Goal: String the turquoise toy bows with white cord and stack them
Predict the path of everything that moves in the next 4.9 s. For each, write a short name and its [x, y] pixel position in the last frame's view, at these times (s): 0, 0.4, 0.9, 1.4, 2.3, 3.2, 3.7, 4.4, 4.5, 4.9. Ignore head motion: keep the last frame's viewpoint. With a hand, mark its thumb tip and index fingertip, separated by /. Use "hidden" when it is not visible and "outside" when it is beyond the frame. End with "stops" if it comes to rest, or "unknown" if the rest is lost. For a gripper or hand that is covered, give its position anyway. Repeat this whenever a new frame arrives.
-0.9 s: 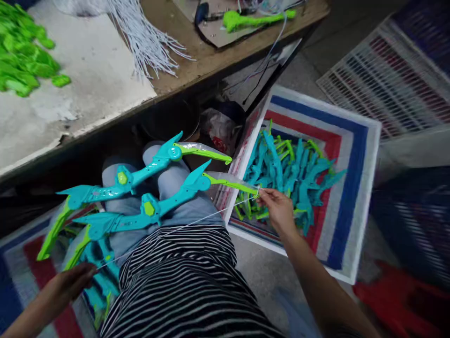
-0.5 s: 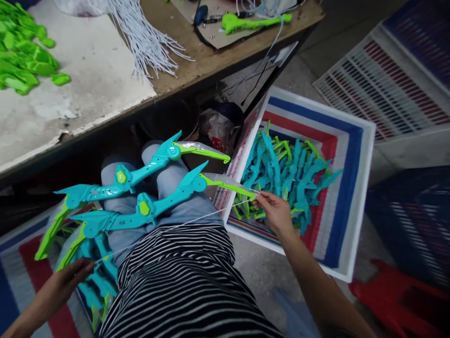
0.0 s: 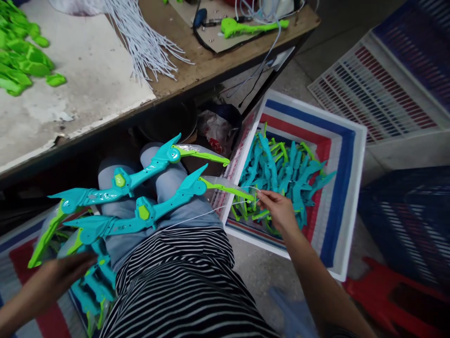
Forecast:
turquoise toy bow with green tips: [120, 183] [120, 183] [122, 181] [123, 181] [132, 178] [149, 162] [139, 166] [132, 168] stops
white cord: [179, 223] [191, 214] [191, 214] [191, 214] [191, 214] hidden hidden hidden hidden hidden
white cord: hidden [256, 159] [227, 153] [230, 167] [118, 178] [84, 209] [68, 204] [48, 209] [49, 209] [53, 209]
left hand: [98, 263]/[99, 260] [181, 207]/[186, 198] [215, 169]/[217, 167] [229, 166]/[227, 169] [16, 189]/[25, 201] outside/[11, 231] outside outside outside outside
right hand: [257, 192]/[257, 192] [253, 159]/[256, 159] [228, 157]/[228, 158] [222, 164]/[221, 159] [219, 155]/[221, 143] [127, 177]/[113, 171] [122, 176]/[116, 172] [116, 179]/[110, 173] [81, 180]/[77, 175] outside

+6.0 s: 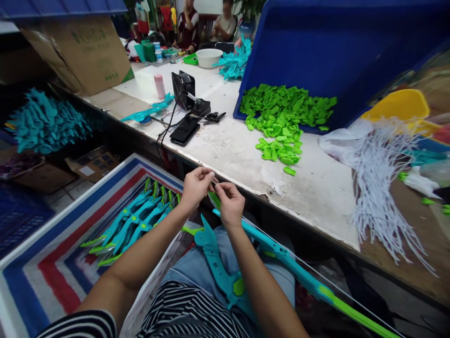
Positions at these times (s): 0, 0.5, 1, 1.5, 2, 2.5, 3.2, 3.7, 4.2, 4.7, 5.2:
turquoise toy bow with green tips: [271, 247] [273, 248] [278, 250] [279, 253] [274, 252] [271, 250] stops
turquoise toy bow with green tips: [238, 286] [238, 286] [238, 286] [238, 286] [238, 286] [238, 286] [230, 294] [247, 323] [247, 324] [246, 327] [234, 325]
white cord: hidden hidden hidden hidden hidden hidden hidden [191, 295] [198, 294] [199, 294] [202, 296]
white cord: [302, 262] [310, 264] [312, 261] [311, 267] [285, 266] [240, 264] stops
left hand: [216, 173]/[214, 175] [221, 174]/[214, 178] [223, 181]/[222, 180] [219, 181]/[223, 184] [217, 187]/[217, 190] [184, 204]/[188, 203] [178, 265]/[174, 271] [175, 228]/[171, 235] [175, 215]/[178, 219] [180, 211]/[179, 208] [183, 212]/[183, 207]
right hand: [218, 184]/[216, 186] [217, 178]/[212, 171] [224, 176]/[221, 179] [225, 182]/[221, 184] [223, 189]/[219, 191] [213, 202]/[208, 201] [178, 233]/[174, 220] [188, 239]/[188, 227] [189, 237]/[188, 227] [187, 238]/[187, 228] [184, 207]/[181, 202]

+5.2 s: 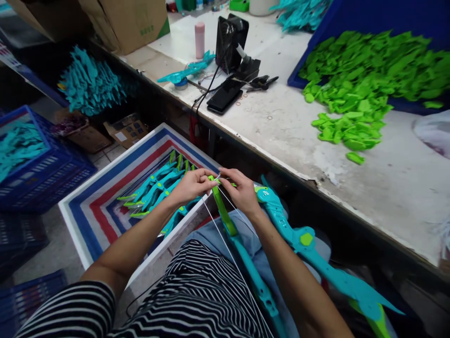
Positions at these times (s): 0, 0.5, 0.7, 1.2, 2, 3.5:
turquoise toy bow with green tips: [264, 295] [268, 294] [269, 295] [275, 302] [282, 314] [275, 309]
white cord: [236, 263] [248, 225] [261, 268] [267, 291] [275, 290] [256, 303]
left hand: [222, 183]/[218, 179] [214, 184]/[220, 186] [227, 176]/[228, 183] [226, 175]/[220, 178] [230, 181]/[232, 182] [225, 262]/[235, 259]
right hand: [221, 179]/[217, 174] [268, 156]/[266, 161] [240, 178]/[236, 181] [223, 181]/[222, 184] [232, 178]/[226, 179] [284, 238]/[294, 225]

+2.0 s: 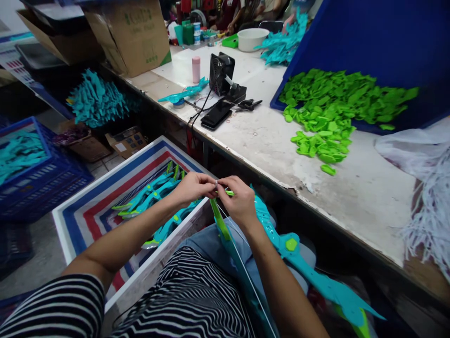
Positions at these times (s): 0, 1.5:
turquoise toy bow with green tips: [253, 296] [258, 308]
white cord: [246, 272] [241, 303]
left hand: [218, 187]/[219, 187] [213, 264]/[223, 261]
right hand: [218, 183]/[214, 184] [271, 244]/[279, 231]

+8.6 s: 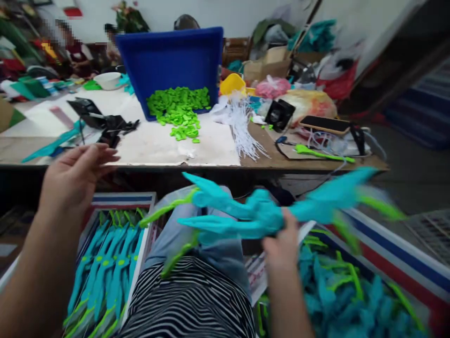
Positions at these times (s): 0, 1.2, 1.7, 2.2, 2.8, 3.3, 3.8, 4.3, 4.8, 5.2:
turquoise toy bow with green tips: [259, 205] [201, 196] [201, 196] [203, 196] [200, 197] [202, 198] [204, 200] stops
turquoise toy bow with green tips: [267, 223] [199, 237] stops
small green plastic cap: [195, 141] [195, 141] [208, 158] [206, 158] [203, 186] [202, 198] hidden hidden hidden hidden
small green plastic cap: hidden hidden hidden hidden hidden hidden hidden [197, 136] [209, 156] [204, 201]
left hand: [104, 146]/[107, 150] [207, 207]/[203, 186] [206, 211]/[202, 187] [197, 206]/[204, 194] [202, 192]/[199, 199] [203, 199]/[199, 200] [202, 207]/[205, 199] [202, 216]/[209, 199] [203, 209]/[204, 193] [204, 194]/[203, 201]
right hand: [270, 203]/[266, 201] [204, 155]/[202, 155] [211, 153]/[210, 157] [214, 161]/[208, 165] [204, 190]/[201, 186] [203, 204]/[201, 202] [205, 190]/[202, 188] [200, 138]/[199, 138] [210, 157]/[208, 159] [203, 201]/[200, 199]

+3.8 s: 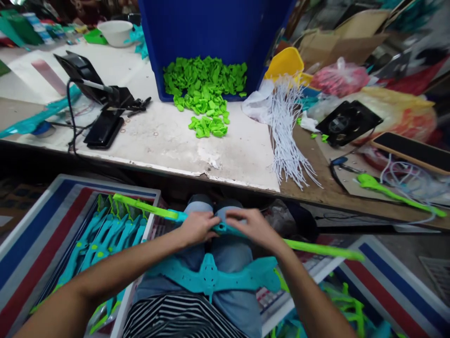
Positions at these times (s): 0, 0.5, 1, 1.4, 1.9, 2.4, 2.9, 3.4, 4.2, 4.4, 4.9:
small green plastic cap: hidden [223, 134] [235, 167] [220, 228] [217, 229] [216, 227] [218, 229] [216, 225] stops
small green plastic cap: hidden hidden hidden hidden hidden hidden hidden [225, 132] [229, 199] [213, 268] [210, 271]
left hand: [215, 232]/[219, 220] [213, 242]/[225, 221] [216, 235]/[219, 211] [219, 215]/[216, 221] [223, 223]/[216, 222] [220, 220]/[217, 220] [219, 221]/[218, 220] [211, 276]/[209, 248] [210, 260]/[213, 255] [212, 258]/[213, 259] [215, 264]/[207, 263]
right hand: [224, 217]/[220, 210] [226, 138]/[224, 136] [237, 169]/[233, 169] [220, 231]/[216, 225] [215, 230]/[217, 220] [215, 229]/[215, 211] [218, 212]/[215, 203] [228, 132]/[223, 129] [227, 206]/[225, 194] [212, 277]/[206, 264] [207, 274]/[210, 258]

